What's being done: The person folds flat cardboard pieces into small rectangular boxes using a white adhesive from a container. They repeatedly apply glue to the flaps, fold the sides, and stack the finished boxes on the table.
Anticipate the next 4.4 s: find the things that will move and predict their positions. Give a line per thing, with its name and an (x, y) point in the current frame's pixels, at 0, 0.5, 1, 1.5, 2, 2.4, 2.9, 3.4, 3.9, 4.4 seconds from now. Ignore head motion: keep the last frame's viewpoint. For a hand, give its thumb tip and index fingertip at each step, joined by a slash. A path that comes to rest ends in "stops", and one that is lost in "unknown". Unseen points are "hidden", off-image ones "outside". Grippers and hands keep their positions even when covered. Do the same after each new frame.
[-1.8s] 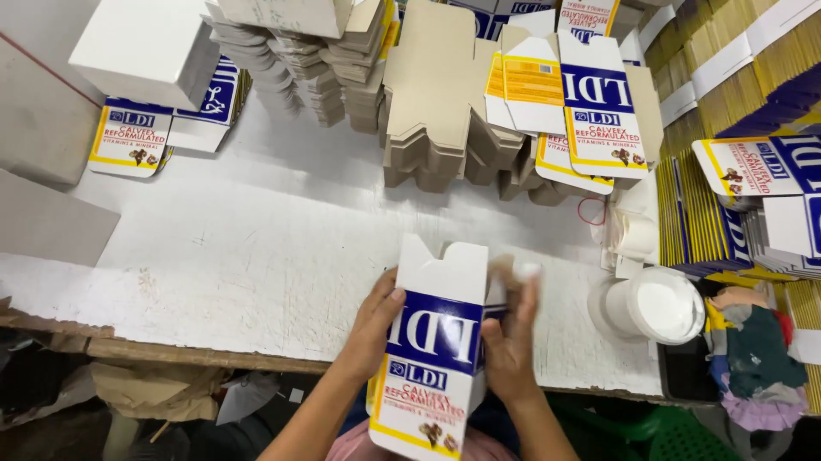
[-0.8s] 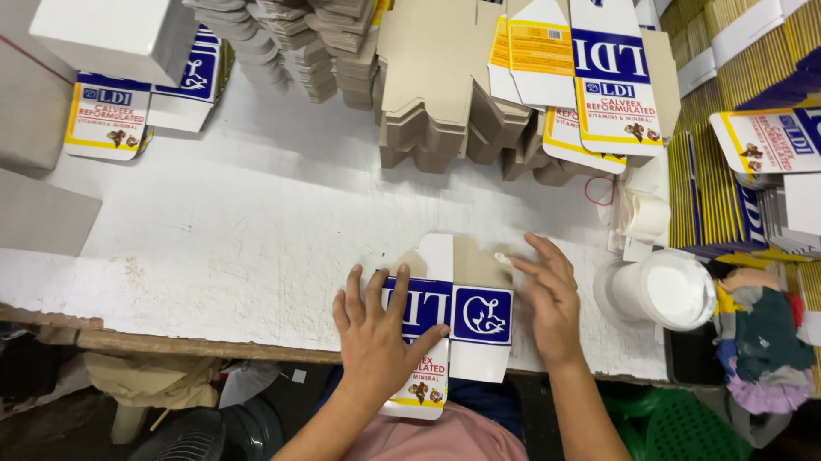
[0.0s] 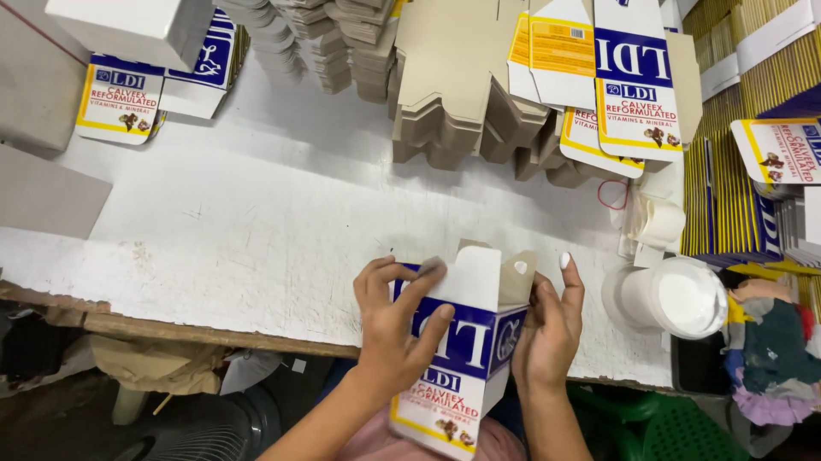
blue, white and yellow LDI carton: (455, 346) (435, 336) (445, 339) (424, 360) (424, 360) (424, 360) (424, 360) hidden hidden hidden
blue, white and yellow LDI carton: (613, 72) (613, 72) (613, 72) (512, 259) (513, 293) (523, 364) (460, 335) (455, 317) (454, 315) (426, 321)
left hand: (449, 313)/(437, 279) (422, 281)/(411, 265) (464, 324)/(476, 300) (436, 311)/(439, 255) (437, 289)/(452, 283) (467, 317)/(457, 265) (433, 308)/(426, 270) (457, 323)/(408, 256) (459, 331)/(408, 268) (451, 326)/(399, 270)
right hand: (547, 288)/(562, 258) (486, 280)/(514, 243) (589, 136)/(707, 69) (538, 328)/(619, 235) (576, 310)/(653, 237) (558, 365)/(551, 250) (510, 291)/(510, 252) (516, 270)/(550, 219) (521, 279)/(506, 254) (435, 291)/(417, 260)

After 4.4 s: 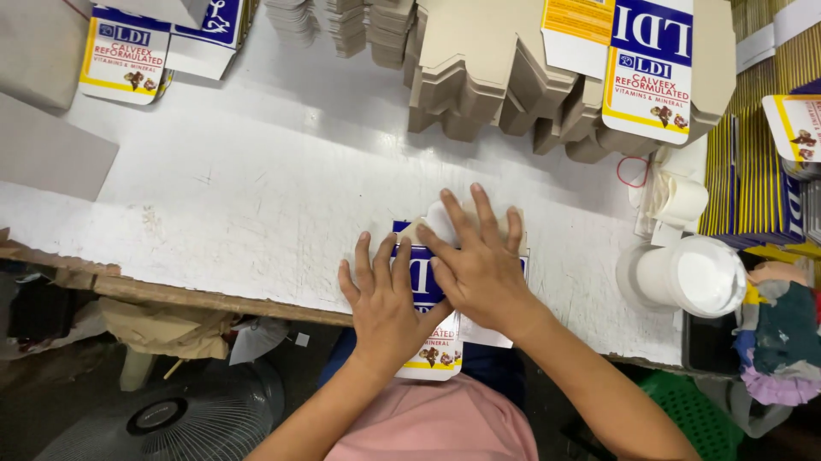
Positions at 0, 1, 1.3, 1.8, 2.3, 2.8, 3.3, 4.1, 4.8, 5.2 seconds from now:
blue, white and yellow LDI carton: (434, 292) (464, 301) (479, 310) (444, 356) (444, 356) (444, 356) (444, 356) hidden hidden hidden
blue, white and yellow LDI carton: (631, 61) (631, 61) (631, 61) (536, 281) (575, 359) (503, 332) (463, 312) (490, 307) (503, 307) (499, 307)
left hand: (454, 299)/(402, 242) (464, 289)/(481, 258) (467, 297)/(480, 266) (420, 251)/(433, 238) (464, 288)/(457, 238) (433, 282)/(423, 246) (429, 282)/(415, 235) (461, 307)/(424, 231) (464, 317)/(421, 234) (460, 315)/(411, 238)
right hand: (438, 264)/(420, 232) (498, 235)/(538, 185) (574, 133)/(685, 45) (529, 354)/(565, 276) (564, 355)/(547, 230) (500, 291)/(575, 207) (490, 241)/(508, 208) (657, 293)/(711, 260) (671, 307)/(715, 276) (722, 304)/(774, 277)

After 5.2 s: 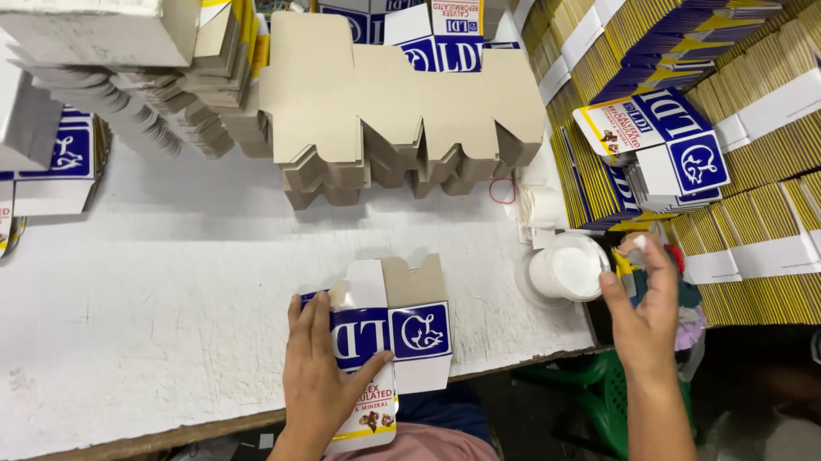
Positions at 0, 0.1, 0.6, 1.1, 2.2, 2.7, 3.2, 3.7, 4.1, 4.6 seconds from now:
blue, white and yellow LDI carton: (378, 346) (379, 343) (380, 341) (376, 334) (371, 344) (370, 338) (377, 339) (376, 331) stops
left hand: (389, 356)/(321, 297) (388, 357)/(322, 297) (387, 348)/(330, 295) (388, 346)/(329, 293) (337, 290)/(317, 271) (382, 327)/(389, 293) (384, 333)/(398, 295) (386, 325)/(395, 291) (382, 319)/(386, 283) (378, 317)/(344, 267)
right hand: (598, 278)/(626, 244) (599, 274)/(625, 240) (487, 284)/(477, 251) (437, 294)/(425, 271) (421, 270)/(427, 234) (410, 269)/(416, 223) (483, 94)/(570, 36) (420, 63)/outside (344, 163)/(365, 95) (398, 277)/(397, 231)

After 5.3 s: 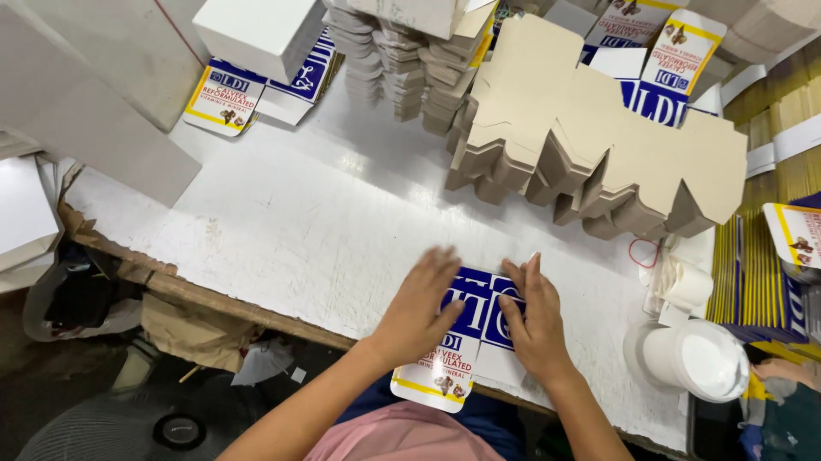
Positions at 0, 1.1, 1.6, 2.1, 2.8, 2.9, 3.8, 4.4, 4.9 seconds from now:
blue, white and yellow LDI carton: (459, 333) (343, 331) (262, 246) (240, 238) (223, 234) (227, 240) (345, 157) stops
long white block: (90, 128) (90, 128) (90, 128) (25, 74) (72, 99) (58, 116) (226, 141) (337, 90) (337, 90)
scuffed white block: (400, 13) (400, 13) (400, 13) (400, 13) (400, 13) (400, 13) (400, 13) outside hidden
left hand: (463, 308)/(461, 262) (350, 255)/(318, 209) (261, 213)/(150, 190) outside (171, 211)/(94, 71) (128, 236)/(84, 86) (310, 225)/(354, 124) outside unknown
right hand: (503, 298)/(537, 251) (442, 269)/(478, 218) (355, 211)/(375, 160) (339, 205)/(356, 156) (333, 206)/(341, 152) (332, 207)/(337, 152) (398, 156)/(418, 129) (371, 182)/(389, 150) (374, 183)/(392, 155)

